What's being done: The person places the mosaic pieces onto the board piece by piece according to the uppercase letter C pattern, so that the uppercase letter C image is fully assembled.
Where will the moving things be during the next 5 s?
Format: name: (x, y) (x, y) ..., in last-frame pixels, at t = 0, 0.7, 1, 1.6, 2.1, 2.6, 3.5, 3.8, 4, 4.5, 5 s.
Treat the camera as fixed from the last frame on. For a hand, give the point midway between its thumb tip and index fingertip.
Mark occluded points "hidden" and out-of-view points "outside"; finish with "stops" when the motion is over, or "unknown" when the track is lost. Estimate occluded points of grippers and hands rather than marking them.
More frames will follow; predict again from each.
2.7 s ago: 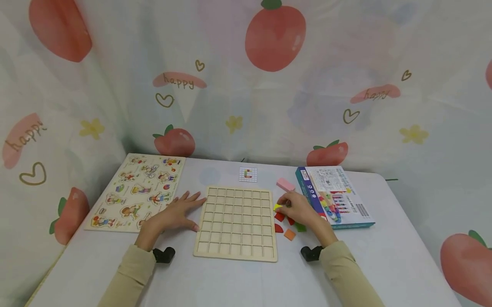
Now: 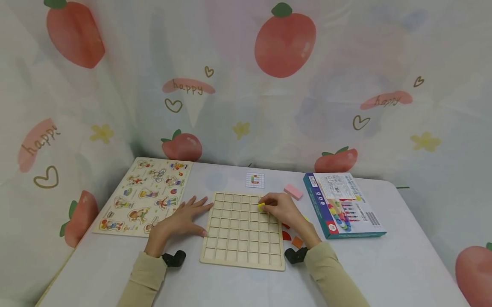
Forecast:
red square tile: (287, 224) (287, 224) (287, 224) (287, 224) (287, 224) (287, 224) (287, 223) (286, 222) (286, 221) (284, 215) (270, 206)
right hand: (268, 205) (261, 204) (259, 204) (262, 204) (275, 206) (290, 215) (294, 223) (293, 222) (292, 221) (291, 210) (280, 205)

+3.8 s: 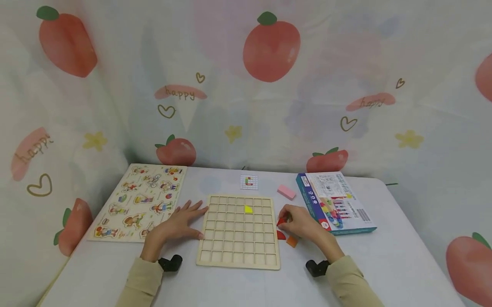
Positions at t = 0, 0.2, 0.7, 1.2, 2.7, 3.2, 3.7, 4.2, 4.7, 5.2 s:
red square tile: (281, 222) (280, 221) (278, 215) (264, 206) (240, 207) stops
right hand: (287, 221) (286, 220) (285, 210) (274, 205) (249, 207) (250, 209) (257, 206) (272, 209) (287, 216) (297, 215)

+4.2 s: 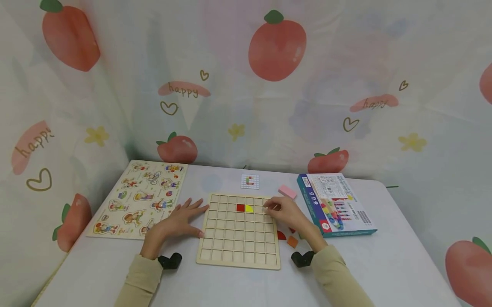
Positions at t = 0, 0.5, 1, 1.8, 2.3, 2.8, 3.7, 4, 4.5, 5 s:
yellow quarter-circle tile: hidden hidden hidden (302, 221) (300, 221) (299, 220) (277, 211) (265, 209) (249, 207) (236, 207)
right hand: (273, 209) (288, 216) (298, 216) (306, 217) (305, 220) (304, 220) (286, 210) (273, 208) (259, 204) (245, 203)

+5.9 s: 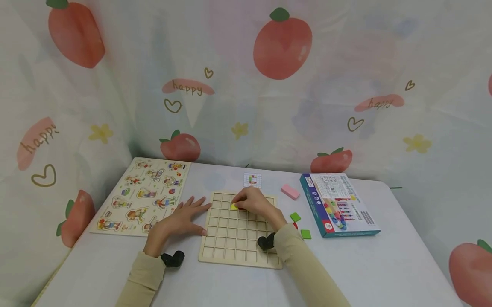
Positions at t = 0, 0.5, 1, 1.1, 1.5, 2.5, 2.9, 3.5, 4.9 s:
right hand: (242, 203) (243, 203) (248, 201) (251, 202) (265, 204) (300, 205) (304, 212) (303, 215) (301, 211)

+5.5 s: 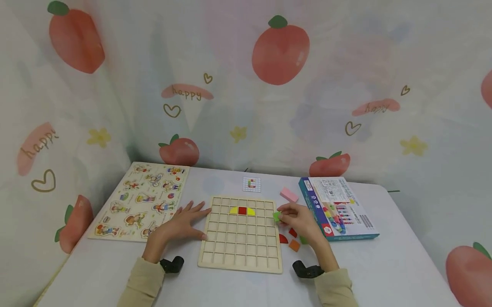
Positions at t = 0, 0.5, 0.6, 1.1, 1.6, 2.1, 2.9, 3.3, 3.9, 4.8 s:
green square tile: (277, 217) (263, 215) (260, 213) (248, 214) (237, 216) (232, 216) stops
right hand: (287, 212) (274, 213) (271, 212) (258, 213) (247, 215) (242, 216) (248, 217) (267, 221) (293, 227) (313, 238)

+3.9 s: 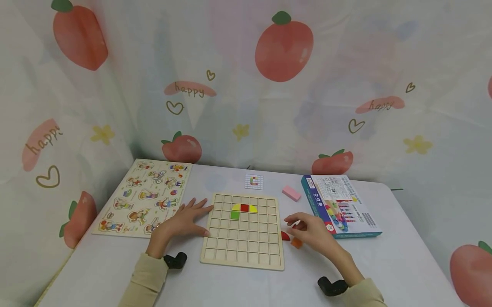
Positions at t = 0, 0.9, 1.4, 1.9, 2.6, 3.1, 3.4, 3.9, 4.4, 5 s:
green square tile: hidden (308, 236) (307, 238) (303, 240) (278, 229) (258, 224) (249, 224) (237, 223) stops
right hand: (295, 225) (315, 236) (313, 238) (309, 232) (288, 224) (268, 221) (259, 223) (247, 222) stops

